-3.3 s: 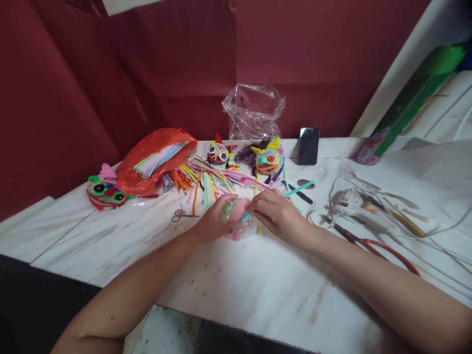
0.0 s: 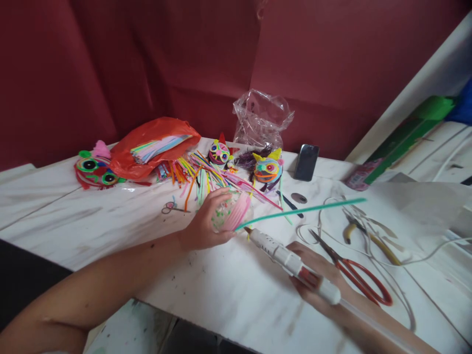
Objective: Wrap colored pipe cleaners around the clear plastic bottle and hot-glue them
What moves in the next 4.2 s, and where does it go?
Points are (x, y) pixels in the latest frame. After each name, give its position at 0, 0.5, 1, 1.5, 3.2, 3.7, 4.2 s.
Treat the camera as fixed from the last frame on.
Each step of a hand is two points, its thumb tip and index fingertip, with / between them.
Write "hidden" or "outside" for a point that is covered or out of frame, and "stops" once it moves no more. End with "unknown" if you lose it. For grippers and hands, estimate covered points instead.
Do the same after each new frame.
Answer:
green pipe cleaner: (299, 211) (288, 202) (290, 206) (288, 207) (301, 216) (291, 211) (286, 206)
white hot glue gun: (293, 265) (293, 261) (296, 256) (296, 255) hidden (293, 263) (287, 268)

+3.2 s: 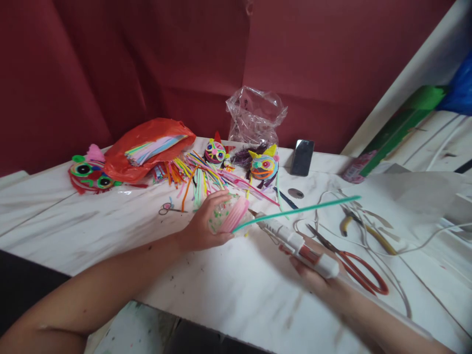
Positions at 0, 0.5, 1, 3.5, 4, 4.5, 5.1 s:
green pipe cleaner: (295, 211) (286, 207) (280, 202) (289, 207) (282, 204) (289, 212) (278, 199)
white hot glue gun: hidden (289, 259) (284, 264) (295, 254) (296, 249) (292, 257) (288, 260)

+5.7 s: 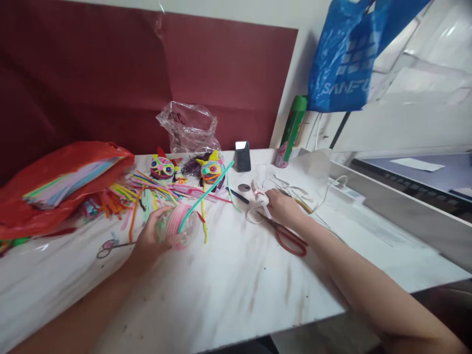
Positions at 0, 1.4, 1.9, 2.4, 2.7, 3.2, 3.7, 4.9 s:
clear plastic bottle wrapped in pink pipe cleaners: (176, 226) (183, 230) (183, 230) (182, 232) (182, 234) (181, 234) (179, 234) (181, 238)
green pipe cleaner: (203, 197) (211, 226) (211, 226) (209, 229) (207, 233) (208, 231) (189, 225) (203, 234)
left hand: (180, 231)/(170, 208) (191, 248)/(182, 215) (190, 247)/(182, 215) (191, 245)/(184, 219) (191, 249)/(184, 221) (189, 246)/(182, 221) (183, 234)/(176, 216) (189, 245)/(181, 222)
right hand: (265, 205)/(265, 203) (198, 232)/(198, 232) (201, 230)/(200, 230) (197, 235)/(198, 239) (197, 237)/(198, 240) (199, 233)/(199, 235) (198, 231)/(193, 224) (198, 235)/(197, 239)

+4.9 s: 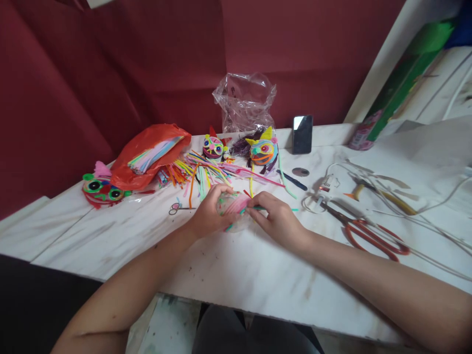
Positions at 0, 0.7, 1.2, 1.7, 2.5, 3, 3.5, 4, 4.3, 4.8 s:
left hand: (242, 216)/(233, 194) (241, 222)/(235, 193) (244, 218)/(235, 196) (242, 221)/(235, 194) (241, 219)/(233, 192) (242, 218)/(233, 194) (240, 221)/(234, 193) (234, 210)/(234, 190) (240, 217)/(236, 192) (239, 218)/(232, 192)

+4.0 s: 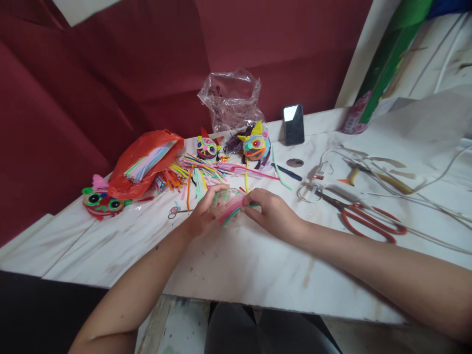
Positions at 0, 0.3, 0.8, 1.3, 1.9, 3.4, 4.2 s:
left hand: (227, 208)/(227, 189) (233, 215)/(229, 191) (233, 216)/(225, 191) (234, 217)/(226, 190) (230, 211)/(220, 187) (237, 217)/(227, 191) (237, 217)/(227, 192)

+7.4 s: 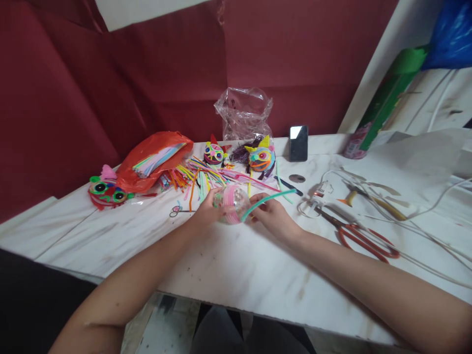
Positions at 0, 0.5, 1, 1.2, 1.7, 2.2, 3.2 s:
clear plastic bottle wrapped in pink pipe cleaners: (232, 205) (224, 198) (228, 199) (228, 199) (227, 203) (231, 206) (232, 207)
green pipe cleaner: (264, 200) (222, 176) (235, 180) (236, 181) (263, 196) (273, 215) (276, 227)
white hot glue gun: (322, 195) (322, 195) (320, 192) (328, 193) (306, 190) (287, 228) (284, 236)
left hand: (235, 207)/(225, 190) (221, 193)/(223, 184) (226, 197)/(225, 186) (226, 197)/(223, 184) (231, 203)/(223, 188) (235, 211)/(227, 190) (237, 212)/(230, 191)
right hand: (245, 205)/(252, 204) (309, 155)/(310, 158) (325, 203)/(332, 201) (338, 204)/(338, 201) (300, 202)/(290, 204) (284, 240)/(280, 238) (282, 243)/(285, 251)

